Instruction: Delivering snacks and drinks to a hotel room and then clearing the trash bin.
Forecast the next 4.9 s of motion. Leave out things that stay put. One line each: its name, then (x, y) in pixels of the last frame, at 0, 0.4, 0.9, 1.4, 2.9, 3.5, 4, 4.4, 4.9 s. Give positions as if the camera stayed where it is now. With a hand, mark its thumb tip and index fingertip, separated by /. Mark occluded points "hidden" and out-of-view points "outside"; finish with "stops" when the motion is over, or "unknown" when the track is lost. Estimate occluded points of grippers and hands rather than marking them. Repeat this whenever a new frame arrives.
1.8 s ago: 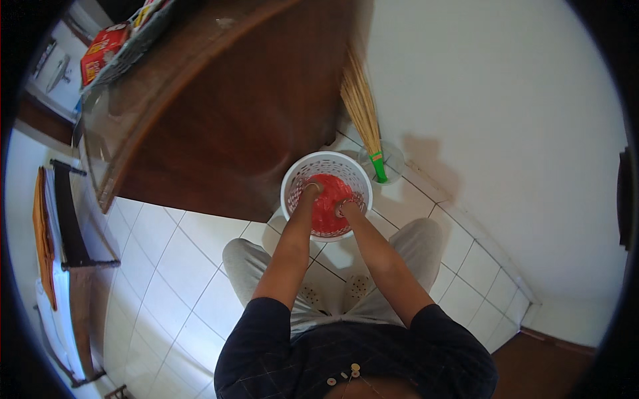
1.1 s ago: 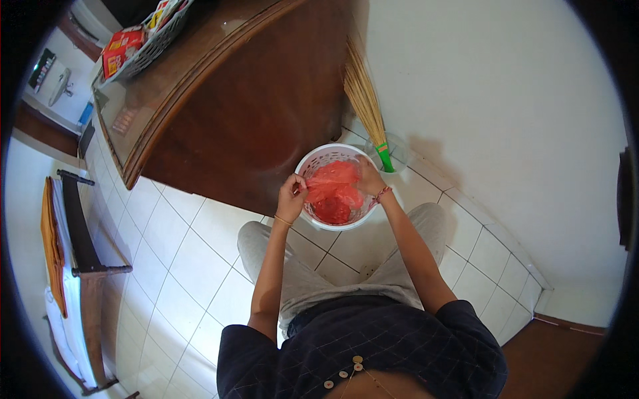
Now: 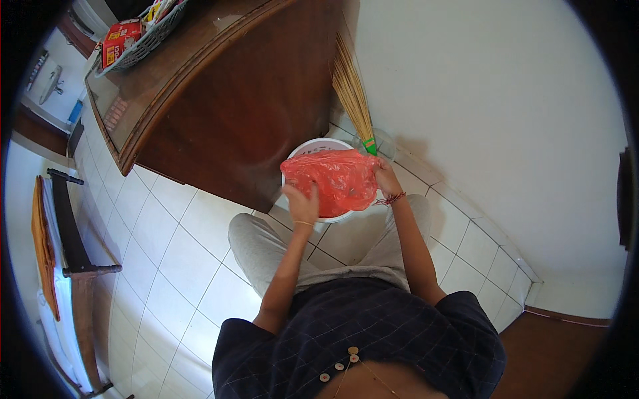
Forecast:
white perforated trash bin: (324, 180) (324, 180) (324, 180) (324, 180) (324, 180) (324, 180) (330, 181) (335, 197) (331, 204)
red plastic trash bag: (332, 182) (331, 180) (326, 177) (326, 182) (329, 196) (325, 184) (331, 188) (333, 200) (329, 202)
left hand: (313, 184)/(299, 179) (345, 183)/(335, 170) (289, 190)/(286, 178) (309, 185)/(303, 182) (300, 232)/(288, 199) (281, 189)/(274, 178) (293, 170)/(286, 164) (302, 168)/(299, 160) (302, 163)/(300, 162)
right hand: (371, 165)/(366, 159) (369, 172)/(368, 165) (366, 171)/(369, 159) (356, 176)/(353, 161) (370, 204)/(375, 189) (369, 168)/(367, 169) (367, 168)/(369, 170) (364, 165)/(363, 162) (361, 167)/(363, 166)

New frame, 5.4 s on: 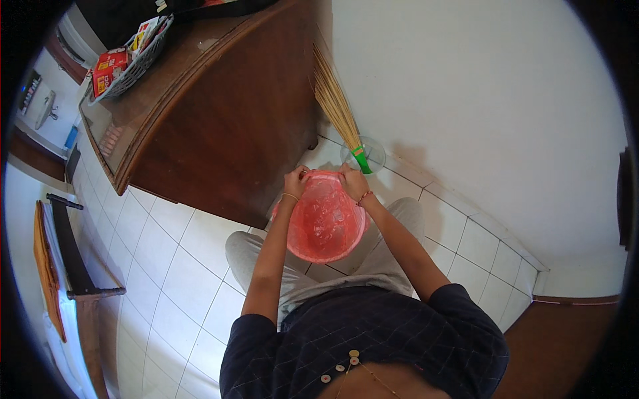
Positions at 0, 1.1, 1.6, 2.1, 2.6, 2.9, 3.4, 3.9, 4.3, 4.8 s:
white perforated trash bin: (323, 216) (322, 218) (318, 207) (315, 208) (317, 203) (317, 192) stops
red plastic trash bag: (323, 215) (322, 217) (318, 206) (316, 206) (316, 202) (316, 191) (314, 186) stops
left hand: (311, 177)/(307, 169) (282, 195)/(283, 198) (271, 202)/(270, 199) (308, 222)/(304, 224) (284, 217)/(271, 212) (279, 198)/(273, 194) (296, 191)/(281, 193) (305, 274)/(314, 267) (274, 226)/(272, 193) (264, 377)/(282, 348)
right hand: (338, 176)/(341, 169) (356, 187)/(355, 187) (363, 181)/(361, 184) (350, 195)/(349, 187) (354, 189)/(355, 179) (352, 184)/(355, 173) (339, 193)/(363, 178) (394, 278)/(428, 224) (481, 209)/(483, 186) outside

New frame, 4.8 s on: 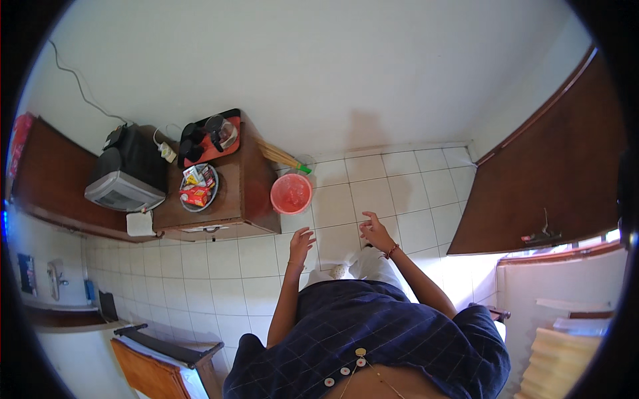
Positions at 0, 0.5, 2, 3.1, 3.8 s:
brown wooden door with lever handle: (544, 175) (544, 175) (578, 179) (513, 153) (470, 133)
left hand: (308, 233)/(308, 227) (325, 242)/(329, 237) (484, 235)/(488, 233) (505, 248)/(501, 242) (486, 237)/(477, 240)
right hand: (362, 227)/(366, 213) (404, 264)/(401, 259) (513, 251)/(505, 253) (528, 256)/(522, 255) (523, 226)/(517, 227)

